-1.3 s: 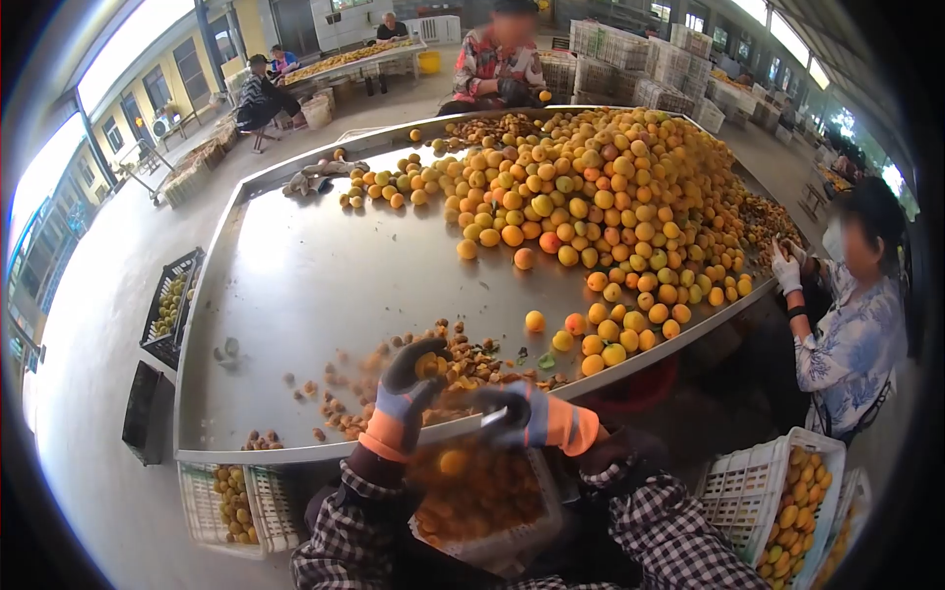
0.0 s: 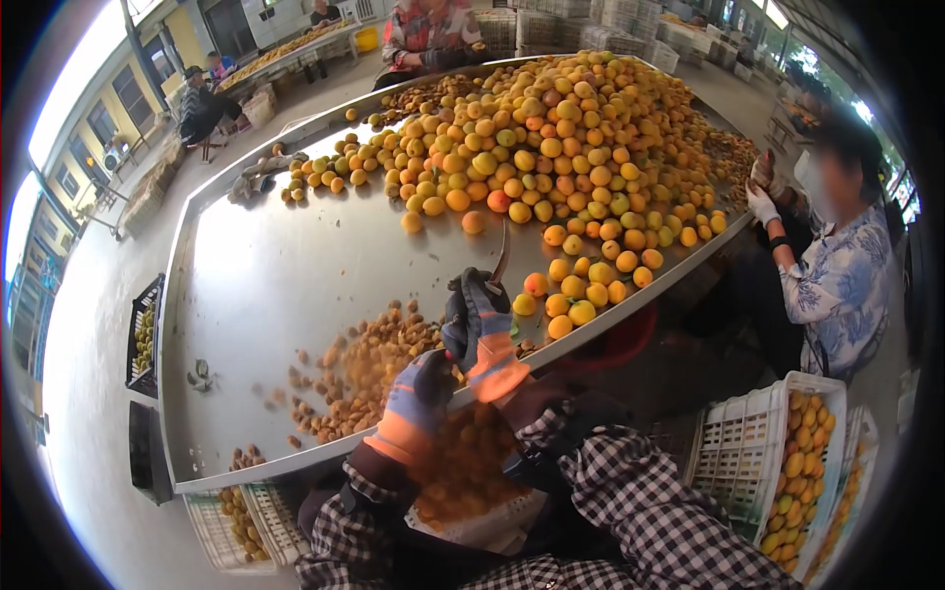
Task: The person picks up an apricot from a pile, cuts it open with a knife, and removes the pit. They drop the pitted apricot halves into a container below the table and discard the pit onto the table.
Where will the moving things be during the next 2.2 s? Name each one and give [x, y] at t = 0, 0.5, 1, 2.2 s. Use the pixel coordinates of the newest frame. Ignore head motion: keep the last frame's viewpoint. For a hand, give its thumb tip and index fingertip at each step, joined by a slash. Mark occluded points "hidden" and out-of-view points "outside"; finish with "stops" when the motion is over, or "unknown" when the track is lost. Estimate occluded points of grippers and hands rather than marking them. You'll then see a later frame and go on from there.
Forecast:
small curved knife: [499, 265] [498, 297] [553, 254] [525, 268]
left hand: [461, 387]/[456, 360] [440, 375]/[447, 348] [404, 364]/[396, 334] [500, 298]/[492, 270]
right hand: [471, 273]/[464, 292] [478, 281]/[470, 300] [536, 244]/[520, 262] [520, 292]/[519, 289]

